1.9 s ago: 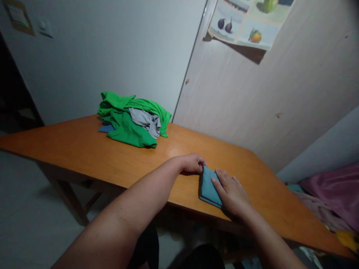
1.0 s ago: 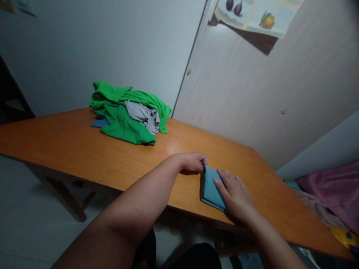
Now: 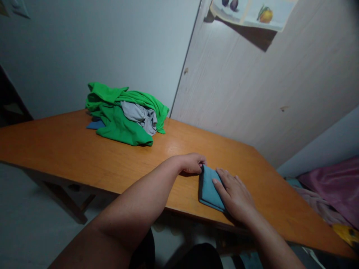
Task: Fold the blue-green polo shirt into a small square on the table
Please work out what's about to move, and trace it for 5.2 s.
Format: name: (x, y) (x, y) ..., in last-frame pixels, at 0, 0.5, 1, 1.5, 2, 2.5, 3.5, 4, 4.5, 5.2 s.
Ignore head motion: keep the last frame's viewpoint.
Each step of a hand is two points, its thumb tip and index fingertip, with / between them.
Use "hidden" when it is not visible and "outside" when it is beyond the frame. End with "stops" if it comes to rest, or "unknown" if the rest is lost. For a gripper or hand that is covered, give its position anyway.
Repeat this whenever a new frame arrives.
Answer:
left hand: (197, 173)/(204, 172) (202, 171)/(205, 170) (200, 168)/(203, 169) (209, 167)/(204, 169) (203, 166)/(205, 164) (208, 177)/(211, 174) stops
right hand: (215, 182)/(216, 171) (214, 182)/(216, 171) (214, 182)/(216, 170) (214, 181)/(216, 170) (214, 180)/(216, 169) (216, 179)/(216, 169) (216, 181)/(220, 170) (212, 185)/(218, 170) (222, 188)/(227, 176) (222, 176)/(225, 166)

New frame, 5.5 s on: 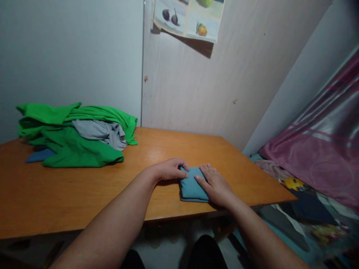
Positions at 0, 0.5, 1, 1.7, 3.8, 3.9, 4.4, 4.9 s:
left hand: (186, 178)/(189, 172) (183, 167)/(183, 167) (181, 167)/(182, 166) (179, 167)/(181, 166) (217, 186)/(210, 168) (216, 185)/(209, 168) (214, 178)/(208, 167) (213, 179)/(208, 169)
right hand: (196, 178)/(200, 168) (195, 175)/(197, 165) (182, 181)/(182, 167) (181, 181)/(181, 167) (226, 173)/(220, 174) (225, 173)/(219, 174) (213, 171)/(208, 169) (212, 170)/(206, 169)

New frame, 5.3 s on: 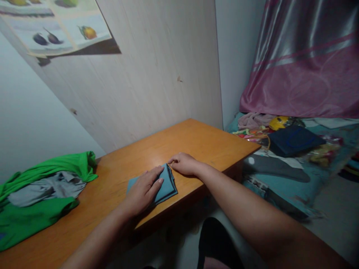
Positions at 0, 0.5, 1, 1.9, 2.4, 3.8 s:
left hand: (162, 181)/(164, 169) (162, 182)/(165, 169) (162, 183)/(166, 170) (170, 190)/(166, 169) (139, 174)/(139, 156) (158, 200)/(151, 180)
right hand: (170, 166)/(168, 165) (166, 167)/(165, 168) (168, 168)/(167, 169) (165, 157)/(170, 165) (147, 163)/(154, 164) (153, 180)/(158, 168)

